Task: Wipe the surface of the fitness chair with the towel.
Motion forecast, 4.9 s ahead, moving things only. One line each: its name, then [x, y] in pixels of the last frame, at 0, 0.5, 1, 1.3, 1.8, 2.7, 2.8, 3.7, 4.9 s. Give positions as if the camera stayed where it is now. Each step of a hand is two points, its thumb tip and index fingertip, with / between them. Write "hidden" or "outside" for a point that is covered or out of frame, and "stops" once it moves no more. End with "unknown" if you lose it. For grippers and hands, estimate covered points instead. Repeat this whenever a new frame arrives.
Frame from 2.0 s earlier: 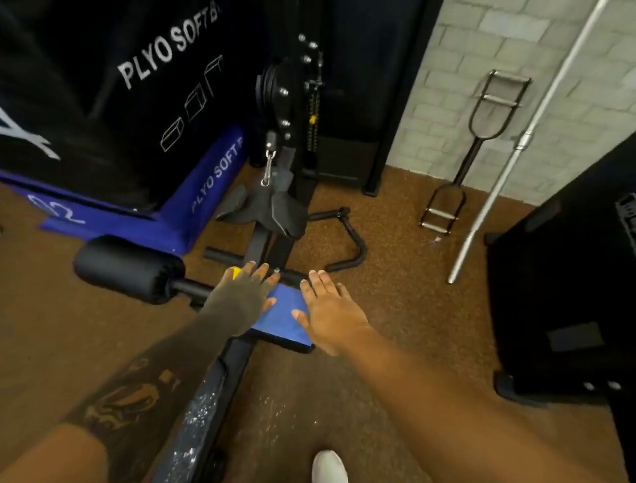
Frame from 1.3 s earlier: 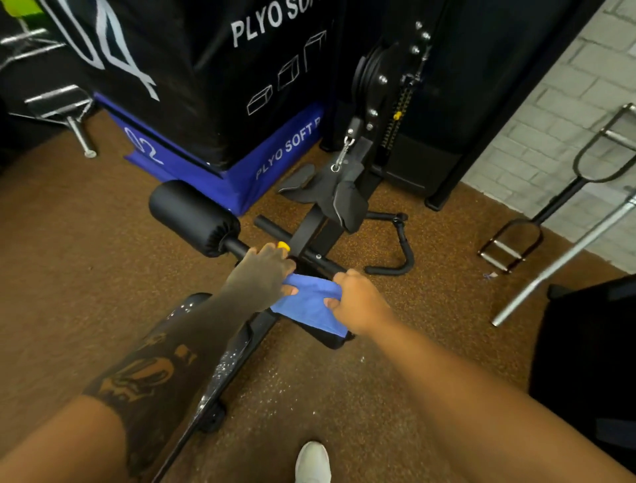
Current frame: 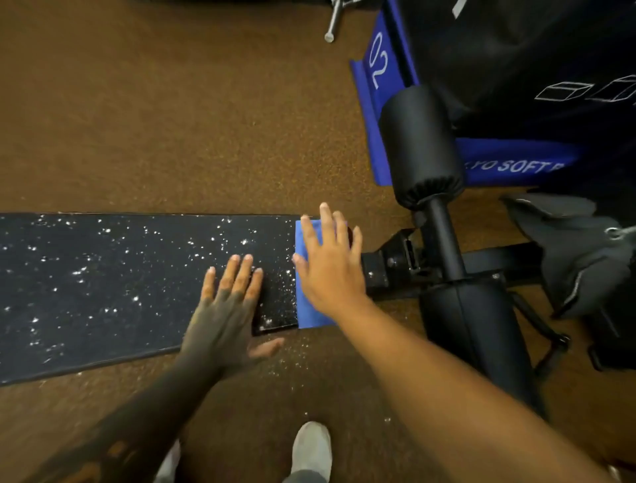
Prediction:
blue folded towel: [318, 274] [324, 278] [337, 266] [339, 265] [334, 270] [304, 272] [302, 280] [290, 246] [273, 298]
left hand: [284, 334]/[252, 274] [275, 332]/[250, 266] [270, 342]/[248, 263] [273, 338]/[249, 261] [274, 337]/[249, 260] [273, 336]/[246, 259] [273, 335]/[245, 257] [266, 335]/[225, 248] [235, 342]/[212, 246]
right hand: [297, 257]/[307, 217] [298, 281]/[309, 243] [319, 262]/[332, 230] [322, 257]/[334, 226] [315, 261]/[322, 230] [283, 269]/[288, 234] [282, 278]/[286, 242] [270, 238]/[276, 207] [248, 294]/[263, 254]

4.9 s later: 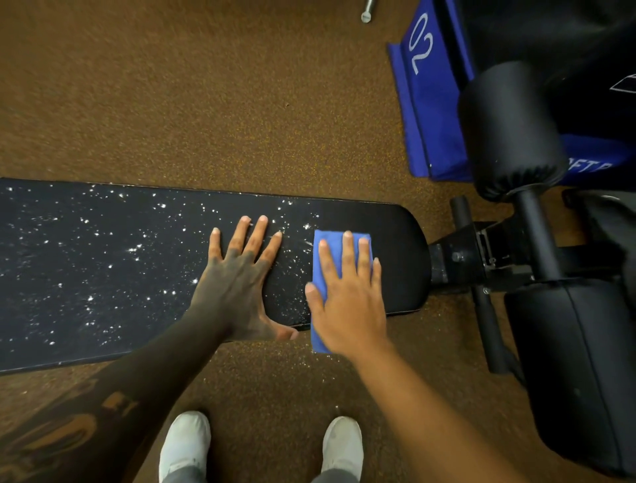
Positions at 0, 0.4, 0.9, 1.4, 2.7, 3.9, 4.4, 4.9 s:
blue folded towel: [342, 289] [332, 243] [329, 290] [316, 290] [295, 229] [283, 241] [274, 296] [269, 304]
left hand: [302, 334]/[274, 230] [293, 337]/[263, 228] [291, 336]/[262, 229] [278, 334]/[250, 225] [254, 340]/[226, 225] [232, 343]/[219, 227] [229, 345]/[214, 231] [224, 348]/[213, 233]
right hand: [312, 283]/[327, 241] [309, 228]/[318, 193] [306, 272]/[314, 235] [289, 280]/[300, 238] [276, 209]/[288, 179] [254, 230]/[270, 195] [252, 290]/[263, 250] [248, 303]/[262, 264]

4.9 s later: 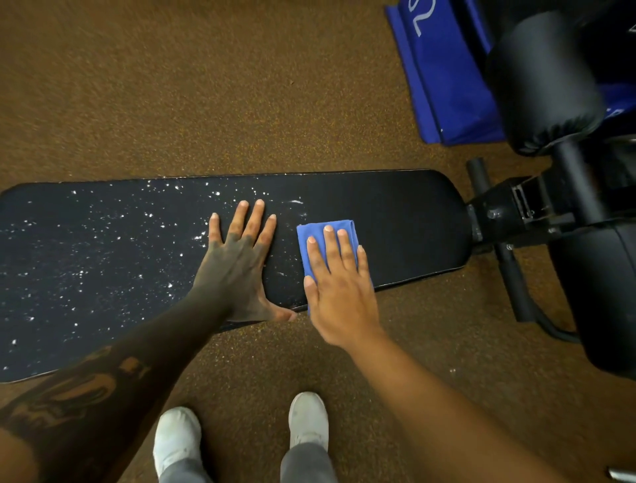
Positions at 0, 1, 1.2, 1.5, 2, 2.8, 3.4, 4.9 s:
blue folded towel: [330, 274] [311, 212] [319, 210] [287, 207] [309, 210] [301, 273] [299, 269] [271, 282]
left hand: [299, 316]/[269, 213] [291, 316]/[256, 209] [290, 316]/[254, 212] [285, 316]/[243, 212] [284, 317]/[240, 211] [271, 325]/[246, 219] [253, 330]/[225, 222] [228, 323]/[200, 230]
right hand: [312, 275]/[318, 238] [288, 203]/[295, 170] [305, 196]/[323, 168] [272, 192]/[274, 162] [293, 199]/[299, 168] [284, 275]/[291, 237] [278, 256]/[284, 220] [248, 280]/[249, 239]

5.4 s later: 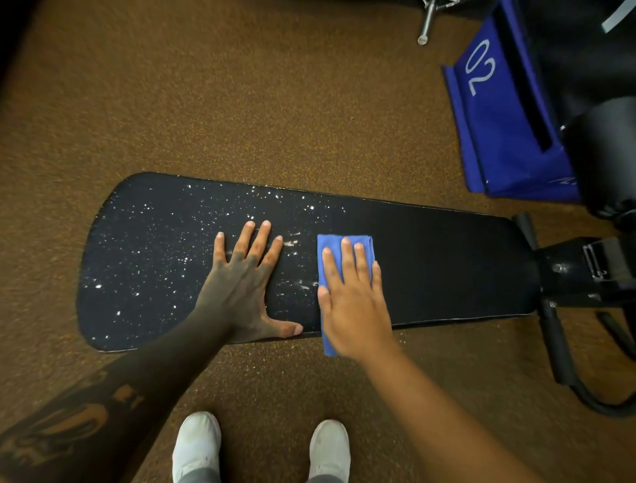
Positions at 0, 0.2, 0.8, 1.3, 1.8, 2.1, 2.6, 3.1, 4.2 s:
blue folded towel: [347, 293] [346, 266] [341, 233] [326, 251] [313, 252] [304, 220] [300, 237] [281, 254] [308, 222]
left hand: [305, 328]/[276, 233] [304, 327]/[274, 232] [280, 295]/[258, 226] [268, 280]/[255, 227] [258, 272]/[252, 224] [257, 273]/[244, 223] [250, 270]/[241, 220] [227, 261]/[217, 214] [227, 261]/[215, 215]
right hand: [326, 283]/[332, 245] [328, 250]/[333, 217] [324, 218]/[333, 188] [310, 240]/[318, 206] [297, 246]/[300, 211] [281, 209]/[287, 177] [272, 229]/[283, 191] [255, 245]/[263, 208] [287, 201]/[308, 177]

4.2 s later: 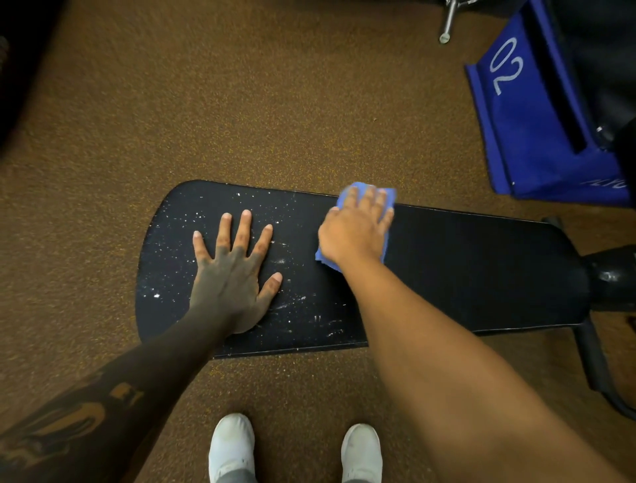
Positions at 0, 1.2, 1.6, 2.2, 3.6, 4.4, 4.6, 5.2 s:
blue folded towel: [355, 229] [349, 308] [351, 313] [335, 317] [310, 281] [293, 277] [294, 230] [286, 229]
left hand: [281, 271]/[266, 224] [281, 270]/[265, 223] [280, 268]/[264, 224] [278, 273]/[264, 225] [244, 290]/[228, 240] [234, 293]/[218, 244] stops
right hand: [335, 208]/[354, 183] [329, 295]/[345, 258] [332, 304]/[344, 265] [315, 325]/[323, 284] [283, 286]/[300, 244] [268, 285]/[280, 242] [271, 233]/[280, 195] [261, 230]/[272, 192]

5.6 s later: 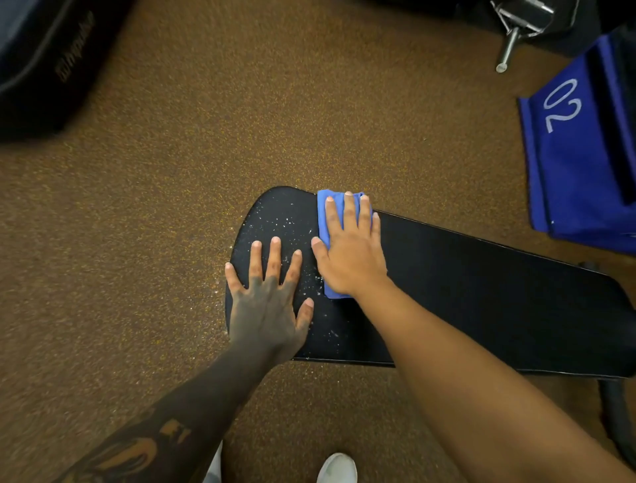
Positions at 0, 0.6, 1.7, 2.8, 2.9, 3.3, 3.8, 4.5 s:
blue folded towel: [344, 244] [354, 281] [333, 256] [293, 245] [294, 238] [280, 250] [271, 242] [263, 286]
left hand: [311, 297]/[294, 248] [309, 295]/[294, 249] [267, 257]/[239, 232] [240, 247]/[247, 234] [238, 249]/[245, 235] [237, 247]/[247, 235] [235, 248]/[258, 242] [231, 256]/[264, 256]
right hand: [320, 235]/[336, 197] [335, 270]/[344, 233] [313, 248]/[316, 212] [271, 239]/[269, 202] [272, 230]/[268, 195] [256, 244]/[253, 207] [244, 237]/[240, 208] [244, 279]/[236, 245]

